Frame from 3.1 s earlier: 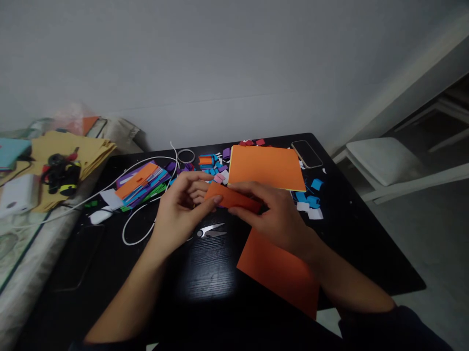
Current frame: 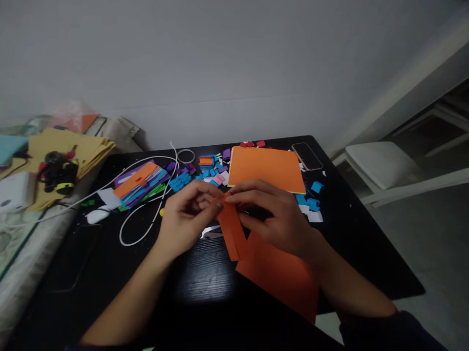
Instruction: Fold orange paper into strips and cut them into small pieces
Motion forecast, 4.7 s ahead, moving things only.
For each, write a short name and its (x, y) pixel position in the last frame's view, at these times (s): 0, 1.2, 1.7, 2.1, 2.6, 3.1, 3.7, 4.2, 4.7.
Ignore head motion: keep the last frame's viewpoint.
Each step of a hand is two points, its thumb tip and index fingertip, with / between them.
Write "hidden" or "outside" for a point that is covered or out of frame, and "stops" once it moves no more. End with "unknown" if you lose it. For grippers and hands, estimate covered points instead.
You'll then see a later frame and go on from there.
small folded orange paper: (232, 229) (251, 225) (252, 219) (245, 228) (240, 239) (242, 240) (242, 252) (236, 239) (227, 238)
left hand: (226, 200)/(223, 199) (228, 211)/(224, 203) (233, 212)/(226, 199) (222, 204)/(226, 200) (222, 205)/(225, 202) (223, 205)/(226, 202) (226, 214)/(226, 210) (227, 218)/(228, 212) (228, 217)/(230, 219)
right hand: (237, 210)/(225, 205) (233, 216)/(224, 203) (238, 223)/(226, 199) (235, 213)/(226, 202) (235, 210)/(229, 205) (237, 208)/(230, 208) (241, 220)/(230, 223) (238, 222)/(232, 220) (235, 226)/(228, 221)

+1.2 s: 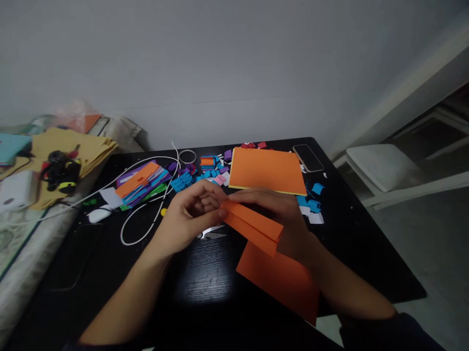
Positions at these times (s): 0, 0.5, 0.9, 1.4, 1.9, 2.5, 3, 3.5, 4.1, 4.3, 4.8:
small folded orange paper: (252, 225) (254, 219) (246, 229) (241, 239) (244, 240) (243, 252) (238, 239) (228, 238) (237, 236) (240, 251) (232, 247)
left hand: (230, 211)/(225, 203) (234, 212)/(227, 200) (224, 204)/(227, 200) (224, 205)/(226, 202) (225, 206)/(227, 202) (228, 215)/(228, 210) (229, 218)/(230, 212) (229, 217)/(232, 219) (231, 221)/(233, 224) (230, 224)/(234, 226) (230, 226)/(234, 224)
right hand: (235, 216)/(226, 203) (240, 223)/(228, 200) (236, 214)/(228, 202) (236, 210)/(231, 206) (238, 209)/(232, 208) (242, 221)/(232, 223) (239, 223)/(234, 220) (237, 226)/(229, 221) (239, 223)/(234, 221) stops

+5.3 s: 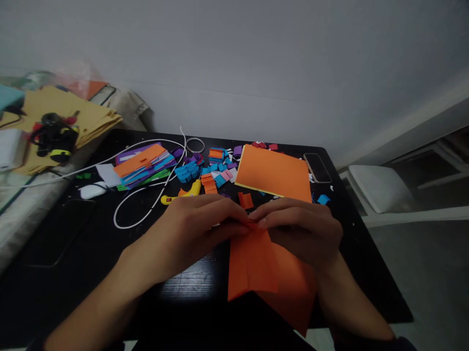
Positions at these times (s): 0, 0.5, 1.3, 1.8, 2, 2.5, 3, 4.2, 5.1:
small folded orange paper: (253, 260) (247, 258) (243, 271) (240, 270) (241, 268) (244, 273) (258, 260) (258, 247) (253, 254)
left hand: (241, 227)/(250, 226) (243, 225)/(250, 221) (234, 218)/(249, 225) (229, 219)/(243, 219) (229, 218)/(240, 217) (230, 217)/(241, 219) (241, 222)/(246, 220) (243, 224)/(246, 229) (243, 229)/(242, 236)
right hand: (259, 223)/(257, 230) (257, 224)/(258, 230) (254, 226)/(258, 230) (253, 229)/(254, 223) (253, 230)/(253, 224) (250, 228)/(241, 229) (258, 223)/(253, 224) (250, 226)/(250, 223) (251, 226)/(249, 226)

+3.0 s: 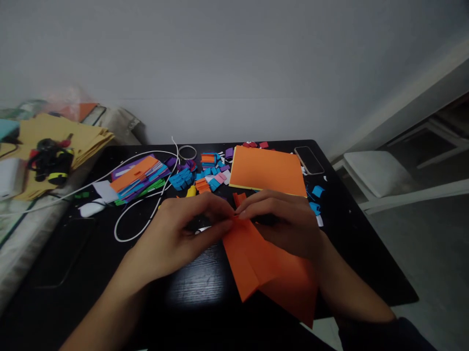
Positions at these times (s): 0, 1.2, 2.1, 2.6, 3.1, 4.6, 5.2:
small folded orange paper: (248, 255) (249, 243) (244, 250) (258, 252) (242, 265) (251, 255) (253, 253)
left hand: (230, 222)/(235, 219) (233, 223)/(237, 227) (234, 228)/(234, 234) (227, 230)/(229, 237) (228, 231)/(234, 235) (227, 229)/(232, 233) (232, 229)/(233, 234)
right hand: (246, 220)/(240, 222) (239, 224)/(239, 221) (241, 224)/(237, 225) (242, 224)/(237, 225) (236, 230)/(231, 226) (243, 223)/(238, 225) (241, 222)/(236, 225)

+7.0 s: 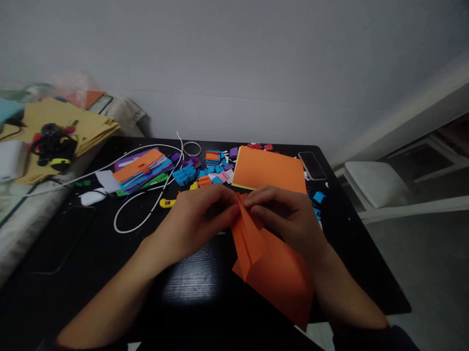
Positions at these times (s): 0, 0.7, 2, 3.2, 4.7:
small folded orange paper: (247, 238) (252, 246) (255, 231) (241, 223) (236, 219)
left hand: (235, 207)/(237, 211) (229, 212)/(244, 206) (234, 210)/(246, 205) (240, 204)/(248, 198) (240, 201)/(242, 195)
right hand: (248, 211)/(246, 207) (247, 213)/(247, 208) (243, 211)/(246, 205) (251, 200)/(251, 197) (253, 201)/(252, 193)

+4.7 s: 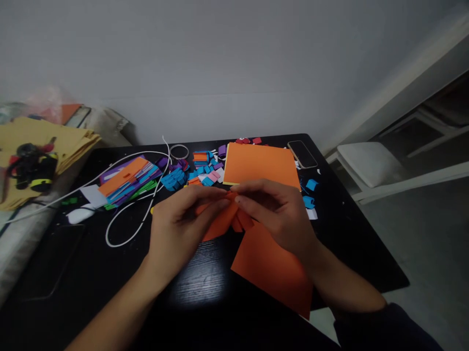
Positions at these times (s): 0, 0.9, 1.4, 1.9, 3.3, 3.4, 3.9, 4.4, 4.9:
right hand: (234, 200)/(232, 192) (236, 200)/(232, 193) (236, 200)/(233, 192) (234, 201)/(230, 197) (233, 200)/(228, 194) (232, 203)/(229, 195) (228, 204)/(229, 199) stops

